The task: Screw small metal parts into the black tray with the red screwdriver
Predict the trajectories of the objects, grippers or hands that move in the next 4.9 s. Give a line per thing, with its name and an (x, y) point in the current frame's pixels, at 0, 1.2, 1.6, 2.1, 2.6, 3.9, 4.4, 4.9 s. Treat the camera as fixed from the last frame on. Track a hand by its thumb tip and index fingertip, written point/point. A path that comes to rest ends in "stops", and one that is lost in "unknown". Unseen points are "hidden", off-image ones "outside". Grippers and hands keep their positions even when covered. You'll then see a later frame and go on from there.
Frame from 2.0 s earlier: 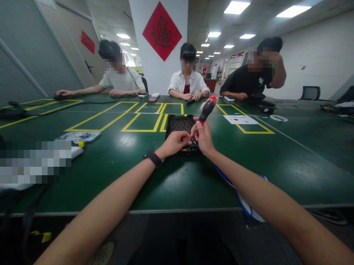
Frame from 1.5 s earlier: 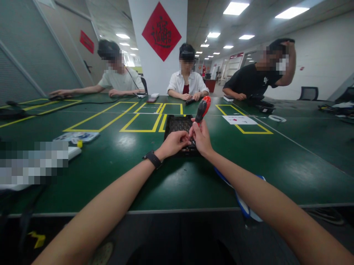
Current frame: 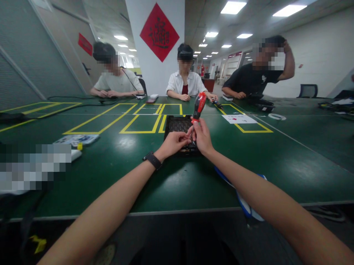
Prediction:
red and black screwdriver: (197, 113) (197, 112) (178, 97) (157, 128) stops
black tray: (180, 133) (180, 133) (180, 133) (182, 135) (183, 134) hidden hidden (282, 144)
left hand: (191, 142)/(190, 142) (190, 139)/(188, 139) (174, 123)/(173, 129) (156, 137)/(152, 141) (161, 136)/(157, 141) stops
right hand: (197, 122)/(192, 120) (195, 122)/(190, 120) (197, 117)/(191, 115) (197, 130)/(200, 130) (197, 135)/(200, 138) unknown

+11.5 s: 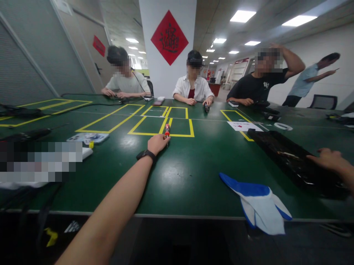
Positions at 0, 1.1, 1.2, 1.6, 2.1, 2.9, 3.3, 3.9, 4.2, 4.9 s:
red and black screwdriver: (167, 132) (161, 122) (161, 116) (200, 120) (213, 127) (208, 139) stops
black tray: (288, 158) (189, 143) stops
small metal part: (190, 141) (190, 141) (190, 141) (190, 141) (190, 141) (189, 139) (187, 145) (184, 158) stops
left hand: (170, 137)/(165, 143) (165, 132)/(166, 139) (165, 128)/(166, 134) (188, 137)/(182, 139) (177, 133)/(176, 131) (173, 137)/(174, 130) (172, 138)/(176, 130) (173, 138)/(175, 129) (175, 135)/(172, 129) (172, 140)/(172, 129)
right hand: (307, 155)/(317, 160) (205, 141)/(205, 145) (205, 138)/(205, 142) (196, 135)/(195, 126) (212, 134)/(213, 136) (190, 140)/(192, 140) (188, 150)/(188, 145) (187, 159)/(185, 157) (187, 160)/(184, 158) (188, 161)/(187, 160)

